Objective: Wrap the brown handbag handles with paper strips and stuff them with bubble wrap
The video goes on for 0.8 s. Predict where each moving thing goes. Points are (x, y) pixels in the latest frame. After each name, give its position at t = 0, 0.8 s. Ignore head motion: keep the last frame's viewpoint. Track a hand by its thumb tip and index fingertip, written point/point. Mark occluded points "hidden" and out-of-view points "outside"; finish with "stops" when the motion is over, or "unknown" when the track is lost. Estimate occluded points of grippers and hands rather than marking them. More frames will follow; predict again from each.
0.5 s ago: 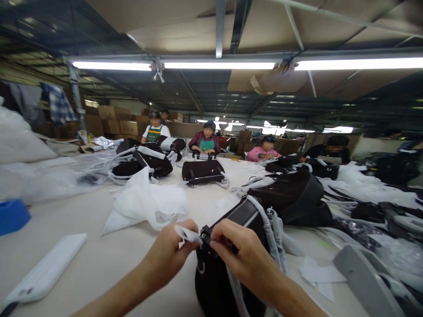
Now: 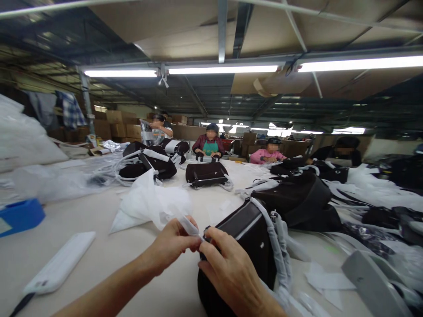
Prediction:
right hand: (206, 253)/(198, 248) (206, 252)/(204, 239)

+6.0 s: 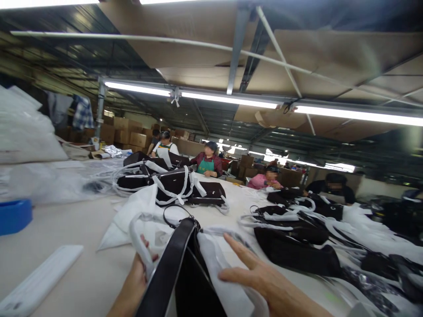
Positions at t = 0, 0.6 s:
dark brown handbag with shoulder strap: (188, 277) (195, 288)
left hand: (160, 262)/(143, 232) (172, 262)/(200, 275)
right hand: (240, 310)/(218, 274) outside/(248, 306)

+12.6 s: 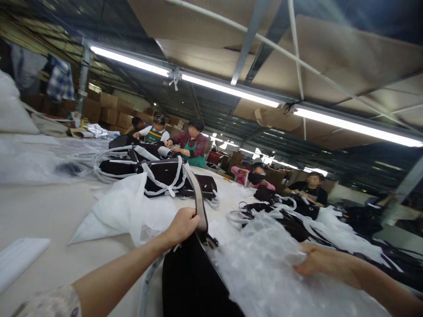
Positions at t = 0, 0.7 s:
dark brown handbag with shoulder strap: (192, 282) (184, 287)
left hand: (202, 217)/(197, 225) (184, 231)/(188, 229)

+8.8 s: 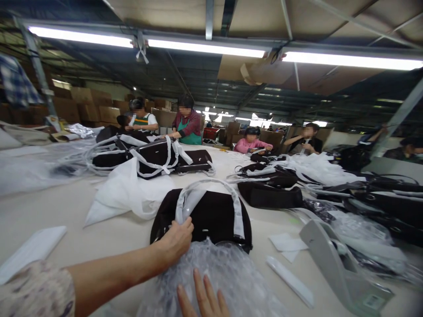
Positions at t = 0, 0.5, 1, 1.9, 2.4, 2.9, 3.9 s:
dark brown handbag with shoulder strap: (202, 227) (194, 226) (188, 228) (180, 226) (163, 234) (157, 241) (161, 239)
clear bubble wrap sheet: hidden (214, 264) (202, 264) (213, 246) (190, 245) (182, 254) hidden
left hand: (185, 241)/(188, 242) (174, 222)/(174, 225) (171, 226)/(171, 230) (173, 233)/(171, 241) (151, 210)/(141, 219) (138, 227)/(128, 234) unknown

